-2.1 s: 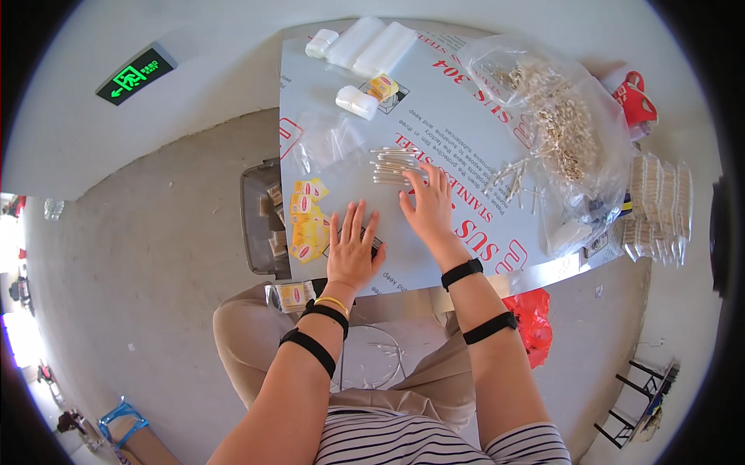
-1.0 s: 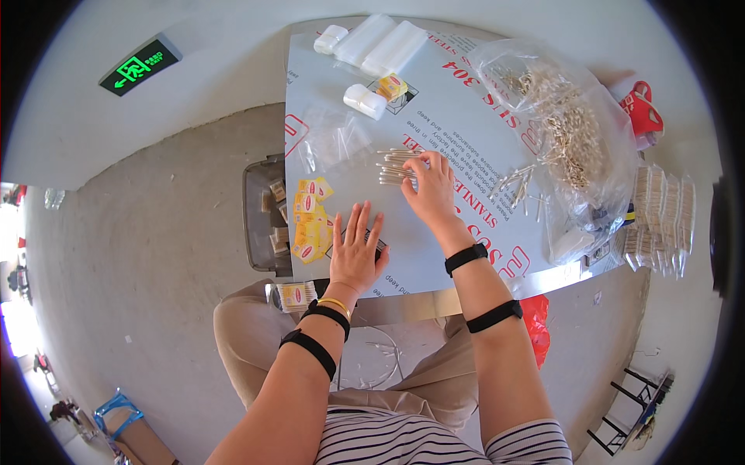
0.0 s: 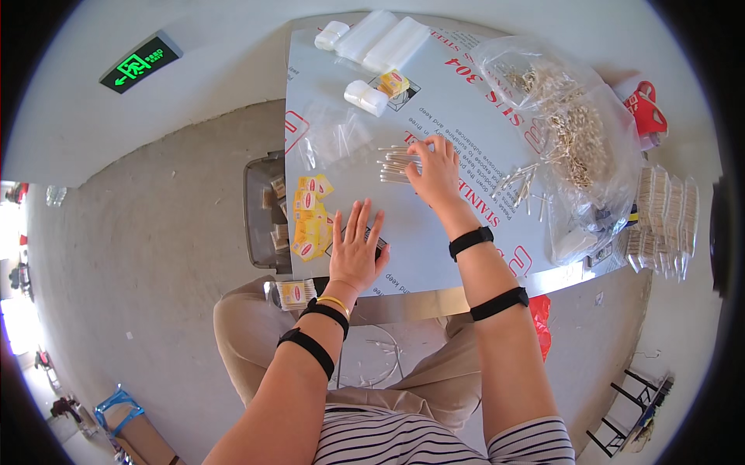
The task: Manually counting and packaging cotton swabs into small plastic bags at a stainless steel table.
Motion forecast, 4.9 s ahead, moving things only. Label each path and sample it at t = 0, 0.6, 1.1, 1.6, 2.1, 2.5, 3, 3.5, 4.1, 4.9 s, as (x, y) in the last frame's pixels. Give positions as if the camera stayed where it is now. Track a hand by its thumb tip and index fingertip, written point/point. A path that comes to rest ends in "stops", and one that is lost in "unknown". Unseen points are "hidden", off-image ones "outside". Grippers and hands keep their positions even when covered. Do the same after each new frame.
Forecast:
small bunch of cotton swabs: (399, 164) (400, 164) (399, 166) (398, 165) (397, 169) (394, 177) (392, 186) (392, 187) (401, 189) (401, 189)
single wooden cotton swab: hidden hidden hidden hidden hidden hidden hidden hidden (381, 182) (416, 248)
right hand: (413, 165)/(412, 152) (412, 158)/(410, 146) (409, 158)/(407, 146) (406, 165)/(403, 150) (389, 184)/(402, 151) (384, 204)/(400, 165) (390, 188)/(390, 175) (383, 169)/(385, 168) (383, 181)/(384, 177) (422, 239)/(424, 232)

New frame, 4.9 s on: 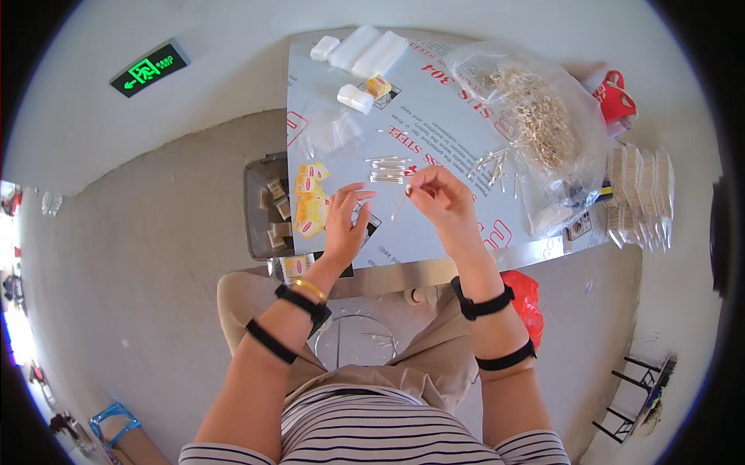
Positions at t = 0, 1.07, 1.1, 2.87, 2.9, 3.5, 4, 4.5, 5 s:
single wooden cotton swab: (402, 202) outside outside outside outside outside outside outside outside
left hand: (371, 213)/(371, 198) outside outside outside outside outside outside outside outside
right hand: (406, 194)/(407, 189) outside outside outside outside outside outside outside (484, 458)/(489, 463)

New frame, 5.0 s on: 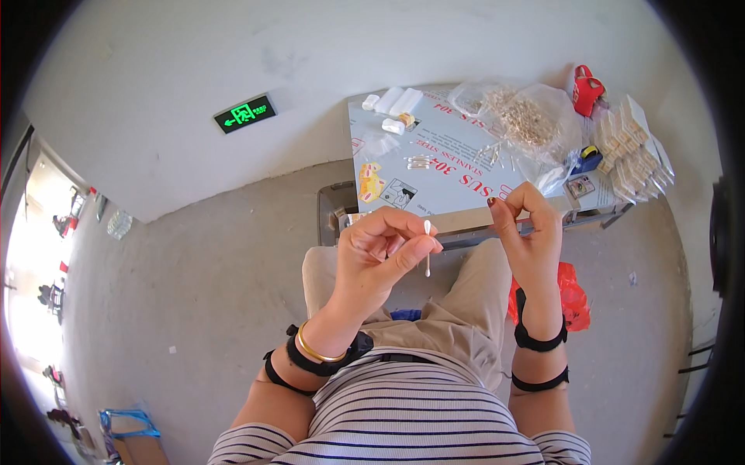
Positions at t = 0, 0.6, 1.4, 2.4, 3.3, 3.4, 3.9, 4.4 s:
single wooden cotton swab: (427, 249) (416, 243) (409, 217) hidden hidden hidden hidden hidden
left hand: (426, 246)/(424, 234) (416, 237)/(414, 227) (403, 214)/(398, 214) (417, 164)/(416, 163) (398, 167)/(396, 167) (401, 167)/(400, 166) (397, 168)/(394, 168) (413, 172)/(414, 167)
right hand: (493, 215)/(495, 211) (460, 199)/(449, 181) (421, 220)/(421, 221) (447, 191)/(446, 186) (426, 177)/(427, 170) (432, 178)/(434, 169) (424, 177)/(426, 169) (436, 182)/(433, 171)

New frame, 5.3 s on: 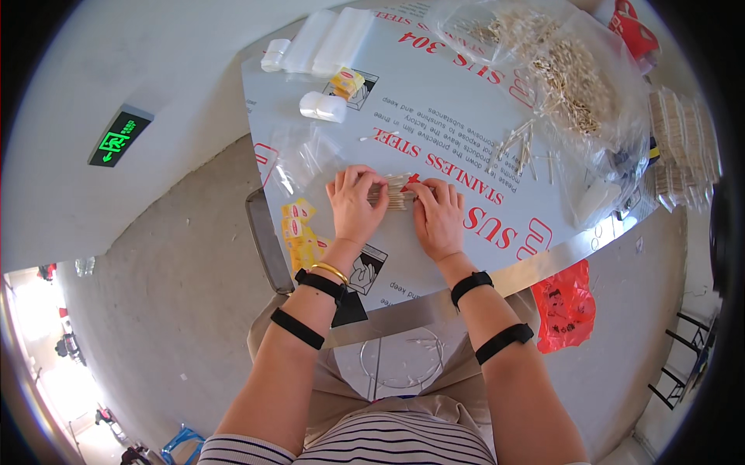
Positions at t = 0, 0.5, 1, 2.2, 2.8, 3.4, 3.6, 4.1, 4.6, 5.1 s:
single wooden cotton swab: hidden (396, 177) (396, 178) (363, 221) (414, 437) outside outside outside outside outside
left hand: (382, 189)/(382, 185) (383, 191)/(382, 185) (383, 191)/(381, 187) (362, 228)/(351, 215) (394, 426)/(384, 452) outside outside outside outside outside
right hand: (419, 205)/(411, 190) (420, 203)/(413, 189) (420, 203)/(413, 190) (418, 194)/(415, 186) (427, 437)/(424, 434) outside outside outside outside outside

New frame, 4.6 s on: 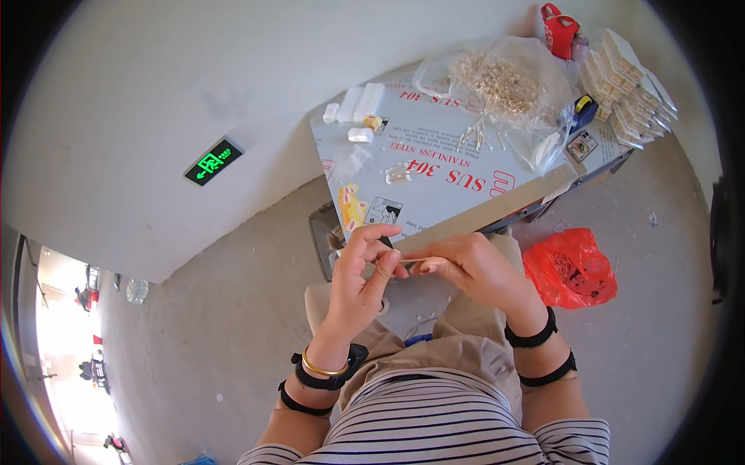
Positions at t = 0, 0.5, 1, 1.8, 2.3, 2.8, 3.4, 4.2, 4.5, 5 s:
single wooden cotton swab: (412, 260) (406, 250) (400, 233) (415, 218) (419, 248) (477, 251) (575, 267) hidden hidden hidden
single wooden cotton swab: hidden hidden hidden hidden hidden hidden hidden (393, 147) (397, 160) (417, 175)
left hand: (397, 252)/(393, 230) (384, 241)/(382, 228) (386, 220)/(390, 213) (396, 226)/(394, 222) (404, 254)/(397, 253) (469, 261)/(461, 256) (432, 232)/(432, 233) (388, 155)/(386, 151) (391, 168)/(390, 165) (406, 188)/(404, 184)
right hand: (423, 270)/(422, 263) (424, 256)/(421, 245) (417, 231)/(412, 231) (432, 215)/(427, 218) (436, 250)/(440, 243) (485, 260)/(490, 260) (578, 270)/(581, 269) (486, 233)/(489, 233) (486, 230)/(488, 231) (436, 193)/(433, 187)

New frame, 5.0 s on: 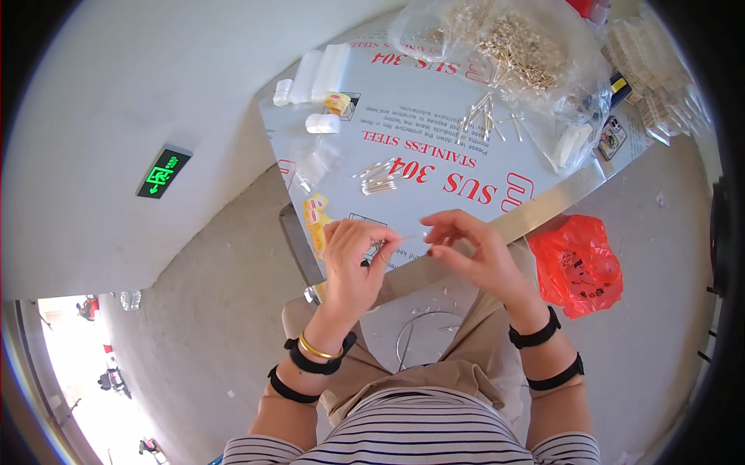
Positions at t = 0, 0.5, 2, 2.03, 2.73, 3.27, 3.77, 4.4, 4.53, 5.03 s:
single wooden cotton swab: (410, 236) (407, 326) (381, 204) (382, 202) hidden hidden hidden hidden hidden hidden
left hand: (393, 240)/(389, 237) (390, 324)/(387, 333) (377, 213)/(374, 208) (377, 212)/(374, 204) (391, 203)/(377, 167) (379, 202)/(346, 180) unknown
right hand: (437, 249)/(431, 234) (426, 325)/(424, 318) (444, 258)/(442, 252) (445, 256)/(442, 251) (436, 224)/(433, 220) (390, 195)/(399, 158) (381, 201)/(382, 165) unknown

